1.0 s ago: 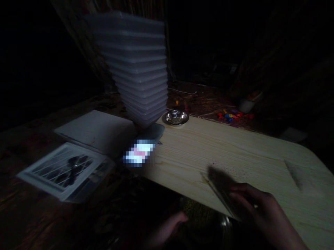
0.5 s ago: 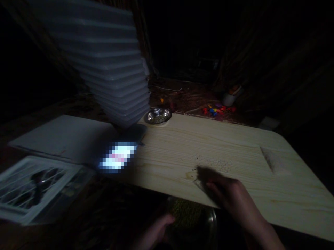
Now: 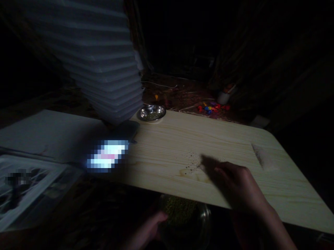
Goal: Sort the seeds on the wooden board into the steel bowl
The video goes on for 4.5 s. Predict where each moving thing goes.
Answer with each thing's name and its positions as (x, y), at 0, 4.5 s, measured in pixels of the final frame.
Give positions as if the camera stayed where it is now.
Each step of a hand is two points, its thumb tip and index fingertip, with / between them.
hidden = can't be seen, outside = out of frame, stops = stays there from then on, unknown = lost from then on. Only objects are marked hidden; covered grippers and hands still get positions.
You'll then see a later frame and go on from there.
clear plastic scraper: (213, 176) (206, 180)
right hand: (218, 170)/(215, 171) (209, 175)/(206, 178)

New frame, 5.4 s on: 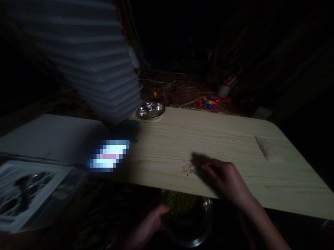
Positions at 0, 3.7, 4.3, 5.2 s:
clear plastic scraper: (202, 174) (209, 178) (210, 184) (206, 190)
scattered small seeds: (189, 167) (194, 170) (194, 173) (192, 174)
right hand: (205, 168)/(201, 171) (212, 172)/(209, 176) (214, 179)/(211, 184) (212, 185)/(209, 189)

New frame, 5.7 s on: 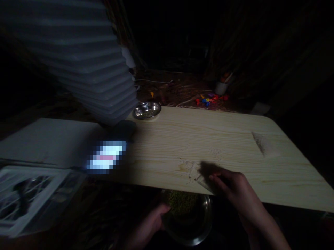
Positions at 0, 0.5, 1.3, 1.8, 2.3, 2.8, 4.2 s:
clear plastic scraper: (207, 183) (207, 183) (201, 186) (197, 185) (197, 184) (199, 179) (196, 185)
right hand: (211, 177)/(208, 180) (211, 177)/(209, 182) (204, 181)/(202, 186) (200, 180)/(196, 184) (202, 180)/(198, 183) (205, 173)/(201, 176) (201, 179)/(198, 183)

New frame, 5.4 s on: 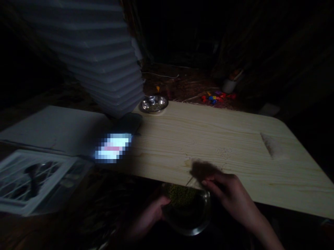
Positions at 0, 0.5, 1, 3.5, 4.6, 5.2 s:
large steel bowl of green beans: (186, 208) (193, 214) (193, 212) (203, 214) (202, 215) (200, 214)
clear plastic scraper: (199, 185) (244, 177) (229, 175) (230, 182) (223, 188) (217, 192)
scattered small seeds: (190, 167) (203, 166) (205, 166) (210, 168) (210, 170) (211, 164)
left hand: (170, 198)/(177, 195) (172, 205)/(176, 198) (175, 205)/(177, 198) (183, 209)/(188, 200) (182, 209)/(187, 198) (182, 208)/(184, 196)
right hand: (205, 182)/(202, 186) (253, 165)/(249, 166) (235, 167)/(231, 168) (238, 177)/(234, 182) (230, 185)/(226, 189) (224, 187)/(221, 192)

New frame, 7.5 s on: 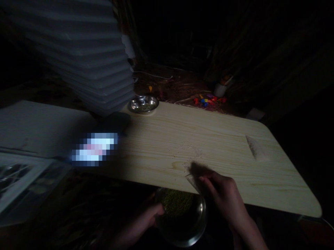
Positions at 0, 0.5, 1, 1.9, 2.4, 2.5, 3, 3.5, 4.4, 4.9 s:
large steel bowl of green beans: (181, 215) (181, 214) (179, 215) (177, 214) (176, 214) (175, 213) (175, 213) (172, 212) (164, 207) (164, 207)
clear plastic scraper: (196, 183) (202, 172) (195, 179) (191, 178) (189, 177) (187, 179) (184, 180) (180, 176) (183, 166) (180, 170)
scattered small seeds: (188, 166) (189, 164) (186, 165) (180, 163) (179, 165) (179, 163) (179, 161) (182, 158) (173, 161) hidden
left hand: (162, 211)/(165, 202) (160, 210)/(162, 202) (161, 211)/(165, 199) (159, 210)/(161, 201) (158, 210)/(163, 201) (159, 208)/(164, 198) (157, 208)/(162, 200) (156, 207)/(162, 196) (145, 205)/(148, 203) (146, 205)/(149, 199)
right hand: (203, 178)/(200, 181) (206, 165)/(202, 164) (203, 175)/(199, 177) (198, 174)/(193, 174) (195, 172)/(191, 173) (194, 176)/(190, 177) (191, 174)/(187, 174) (185, 171)/(182, 173) (186, 158)/(183, 160) (184, 162)/(182, 165)

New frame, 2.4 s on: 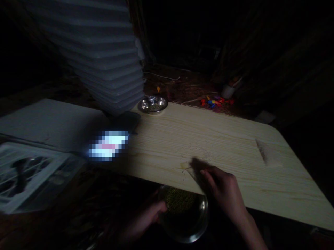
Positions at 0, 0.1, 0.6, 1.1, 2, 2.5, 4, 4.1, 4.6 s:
large steel bowl of green beans: (183, 213) (182, 213) (182, 212) (179, 211) (171, 206) stops
clear plastic scraper: (197, 178) (195, 179) (192, 180) (188, 176) (191, 166) (188, 170) (185, 176) (183, 178) (179, 177)
scattered small seeds: (190, 165) (190, 163) (190, 161) (193, 158) (184, 161) hidden (197, 154) stops
left hand: (165, 208)/(170, 199) (166, 207)/(171, 197) (165, 206)/(168, 199) (164, 205)/(169, 194) (153, 202)/(155, 200) (154, 202)/(157, 197) (153, 200)/(156, 196) (153, 201)/(156, 197) (153, 202)/(157, 194)
right hand: (203, 173)/(199, 174) (202, 176)/(197, 177) (200, 174)/(194, 175) (193, 172)/(189, 173) (194, 159)/(191, 160) (192, 162)/(190, 165) (189, 171)/(186, 176) (187, 172)/(184, 176) (186, 173)/(183, 178)

